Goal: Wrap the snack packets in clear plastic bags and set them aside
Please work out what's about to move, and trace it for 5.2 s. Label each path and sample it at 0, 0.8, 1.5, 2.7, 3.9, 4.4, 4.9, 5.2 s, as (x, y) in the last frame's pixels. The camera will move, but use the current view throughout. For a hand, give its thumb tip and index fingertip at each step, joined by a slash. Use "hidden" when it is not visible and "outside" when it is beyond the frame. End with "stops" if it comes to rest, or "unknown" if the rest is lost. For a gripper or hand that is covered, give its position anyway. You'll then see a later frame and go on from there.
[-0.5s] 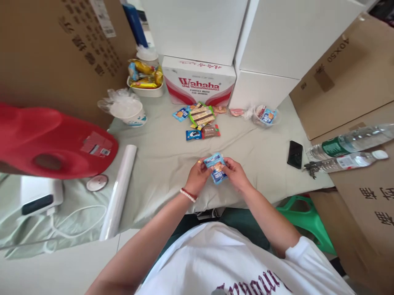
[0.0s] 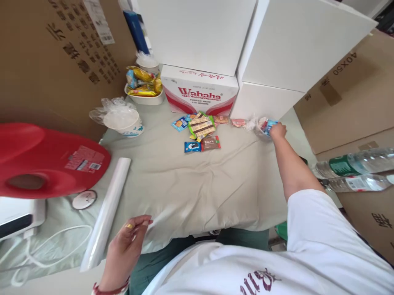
white paper bowl: (126, 123) (154, 137) (196, 195) (184, 180) hidden hidden hidden hidden
crumpled bunch of clear plastic bags: (115, 111) (163, 156) (196, 188) hidden (253, 120) stops
white tray of yellow snack packets: (145, 87) (145, 87) (145, 87) (145, 87) (145, 87) (145, 87) (146, 90) (151, 116)
left hand: (150, 219)/(151, 217) (163, 151)/(170, 147) (183, 207)/(185, 193) (174, 201)/(185, 198) (180, 200)/(185, 193) (152, 125)/(153, 121) (161, 112)/(159, 102) (165, 139)/(163, 129)
right hand: (277, 122)/(276, 122) (285, 185)/(285, 171) (194, 193)/(194, 193) unknown

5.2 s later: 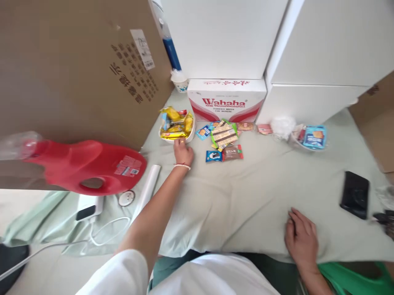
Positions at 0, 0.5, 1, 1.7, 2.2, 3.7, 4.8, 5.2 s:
white tray of yellow snack packets: (177, 127) (185, 150) stops
clear plastic bag: hidden hidden (298, 138) (248, 219) (235, 213) (231, 204) (250, 246) (226, 221)
left hand: (189, 148)/(187, 138) (194, 227)/(201, 217) (189, 233)/(195, 226) (242, 228)/(238, 218) (223, 215)/(223, 211) (205, 193)/(203, 201) (218, 253)/(217, 231) (201, 198)/(196, 197)
right hand: (289, 223)/(286, 212) (303, 159)/(301, 157) (309, 137)/(314, 140) (267, 216)/(267, 215) (244, 218)/(246, 214) (252, 224)/(253, 213) (260, 224)/(262, 219) (246, 195)/(249, 194)

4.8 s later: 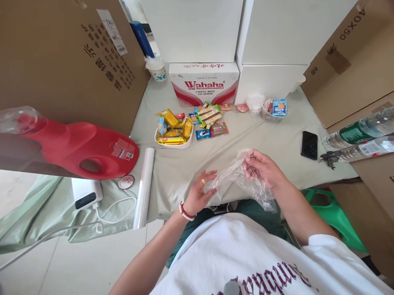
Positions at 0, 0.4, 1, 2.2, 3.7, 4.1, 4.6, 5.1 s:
clear plastic bag: (240, 177) (221, 181) (228, 170) (227, 163) (229, 172) (227, 171) stops
green-edged wafer packet: (211, 116) (211, 116) (211, 116) (225, 120) (229, 163) (232, 163) (226, 164) (226, 162)
left hand: (219, 189)/(215, 179) (198, 167)/(193, 168) (216, 172)/(212, 157) (209, 169)/(208, 153) (216, 183)/(206, 163) (217, 187)/(207, 163) (217, 188)/(206, 162) (203, 174)/(202, 161)
right hand: (245, 158)/(246, 161) (234, 158)/(236, 157) (245, 147)/(244, 150) (229, 128)/(227, 121) (233, 170)/(232, 161) (238, 169)/(234, 162) (234, 166)/(226, 161) (238, 178)/(231, 162)

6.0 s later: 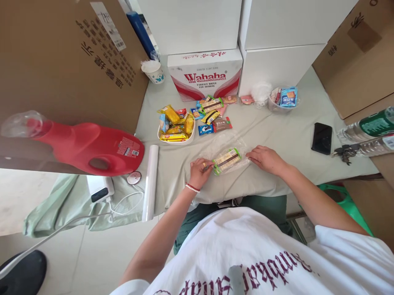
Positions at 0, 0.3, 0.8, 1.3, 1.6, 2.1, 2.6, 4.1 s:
clear plastic bag: (229, 161) (223, 156) (223, 153) (223, 153) (225, 156) (214, 159) (215, 159) (218, 157)
green-edged wafer packet: (227, 160) (225, 158) (225, 158) (225, 158) (225, 158) (218, 159) (217, 160) (219, 156)
left hand: (212, 166)/(214, 165) (200, 163)/(203, 162) (202, 156)/(195, 152) (206, 159)/(207, 143) (205, 148)/(203, 145) (201, 152)/(200, 152) unknown
right hand: (250, 158)/(245, 158) (243, 146)/(240, 146) (221, 139)/(222, 130) (224, 141)/(226, 143) (222, 141)/(225, 144) (226, 167)/(216, 163) (225, 167)/(216, 164) (226, 165)/(221, 158)

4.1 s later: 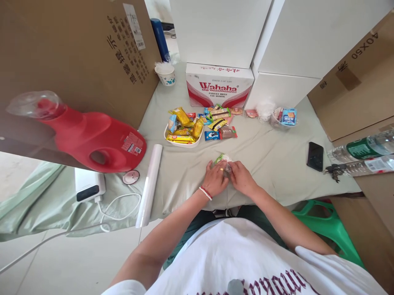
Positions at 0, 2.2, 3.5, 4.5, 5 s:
clear plastic bag: (224, 163) hidden (288, 109) stops
green-edged wafer packet: (223, 162) hidden (288, 109) stops
clear plastic bag: hidden hidden (248, 178) (234, 174) (261, 175)
left hand: (225, 178)/(229, 163) (189, 192)/(192, 188) (229, 168)/(229, 163) (215, 160)/(212, 170) (210, 168)/(204, 166)

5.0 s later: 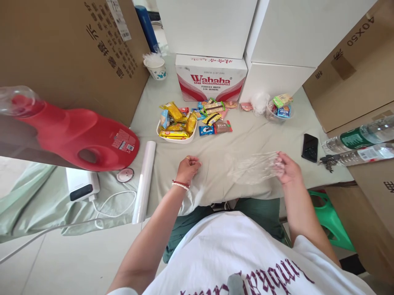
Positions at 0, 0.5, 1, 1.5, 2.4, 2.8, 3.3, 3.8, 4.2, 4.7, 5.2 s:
clear plastic bag: (255, 168) (242, 163) (228, 166) (231, 163) stops
left hand: (205, 163)/(199, 161) (221, 160)/(217, 160) (207, 156)/(200, 152) (224, 186)/(217, 161) unknown
right hand: (277, 151)/(278, 154) (223, 166)/(217, 162) (235, 186)/(229, 181) (258, 154)/(257, 150) (213, 201)/(204, 189) (206, 197)/(200, 184) (207, 200)/(201, 189) (204, 201)/(199, 189) (206, 199)/(200, 190) (228, 117)/(224, 116) (222, 110)/(224, 103)

